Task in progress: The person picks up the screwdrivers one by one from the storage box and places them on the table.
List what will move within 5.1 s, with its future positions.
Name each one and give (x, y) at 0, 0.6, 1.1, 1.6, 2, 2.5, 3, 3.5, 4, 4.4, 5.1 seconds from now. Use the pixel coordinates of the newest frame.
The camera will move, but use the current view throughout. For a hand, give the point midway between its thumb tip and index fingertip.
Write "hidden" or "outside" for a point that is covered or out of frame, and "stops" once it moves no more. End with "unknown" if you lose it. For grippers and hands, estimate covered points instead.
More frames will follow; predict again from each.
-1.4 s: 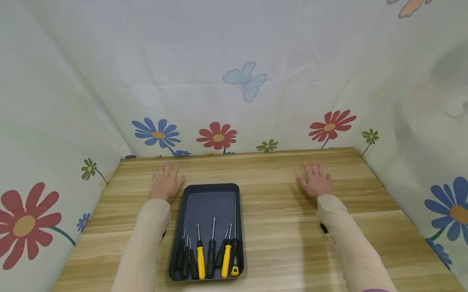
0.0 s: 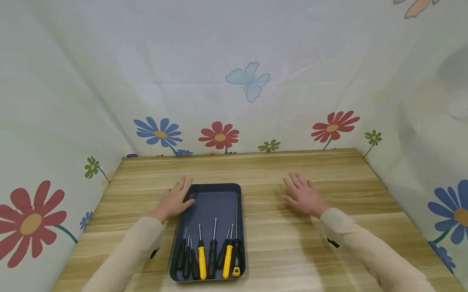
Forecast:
left hand: (190, 187) (189, 197) (186, 197) (184, 196) (183, 200) (182, 206) stops
right hand: (278, 186) (257, 202) (244, 216) (235, 228) (231, 237) (230, 244) stops

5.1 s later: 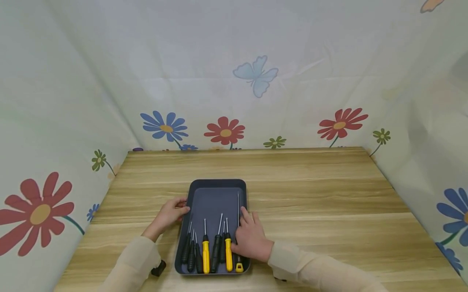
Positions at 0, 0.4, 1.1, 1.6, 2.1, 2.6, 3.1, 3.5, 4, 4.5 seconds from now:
long screwdriver with black and yellow handle: (238, 238) (236, 238) (234, 234) (234, 230) (242, 216) (253, 208) (258, 206) (261, 206) stops
right hand: (234, 240) (233, 238) (230, 232) (228, 227) (236, 217) (246, 209) (251, 208) (254, 208) stops

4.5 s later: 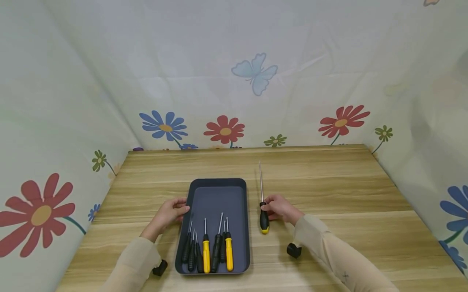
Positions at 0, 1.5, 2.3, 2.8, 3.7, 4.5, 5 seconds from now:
right hand: (256, 205) (254, 205) (254, 205) (254, 205) (251, 202) (229, 223) (224, 230)

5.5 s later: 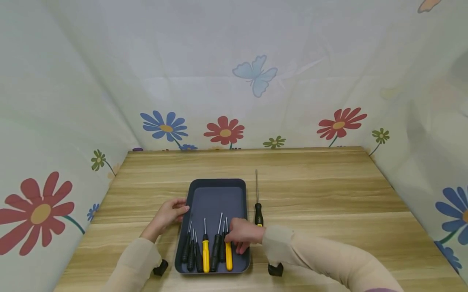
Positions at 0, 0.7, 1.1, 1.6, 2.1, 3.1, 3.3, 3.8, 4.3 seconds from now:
yellow-handled screwdriver: (228, 245) (228, 245) (229, 245) (229, 245) (230, 236) (247, 216) (252, 211) (261, 203) (266, 205)
right hand: (225, 238) (225, 239) (224, 240) (224, 239) (224, 231) (243, 211) (247, 207) (255, 198) (261, 201)

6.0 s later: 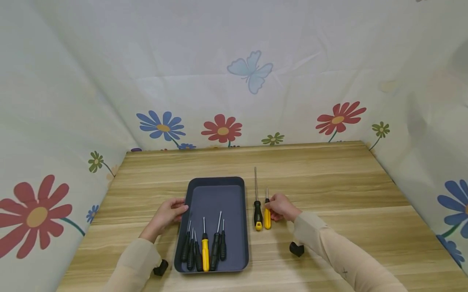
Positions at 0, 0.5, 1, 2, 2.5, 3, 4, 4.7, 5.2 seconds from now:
right hand: (261, 206) (260, 207) (260, 206) (259, 192) (246, 203) (230, 213) (216, 230) (216, 228) (218, 232)

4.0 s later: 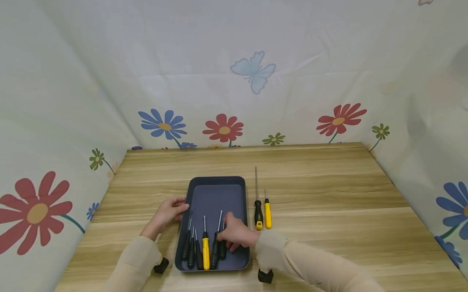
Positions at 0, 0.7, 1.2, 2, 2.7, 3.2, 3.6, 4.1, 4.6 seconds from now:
small black screwdriver: (223, 242) (223, 244) (224, 247) (225, 246) (225, 242) (227, 234) (231, 225) (243, 214) (256, 205)
right hand: (216, 229) (217, 227) (218, 231) (219, 231) (220, 233) (221, 226) (225, 217) (236, 206) (249, 196)

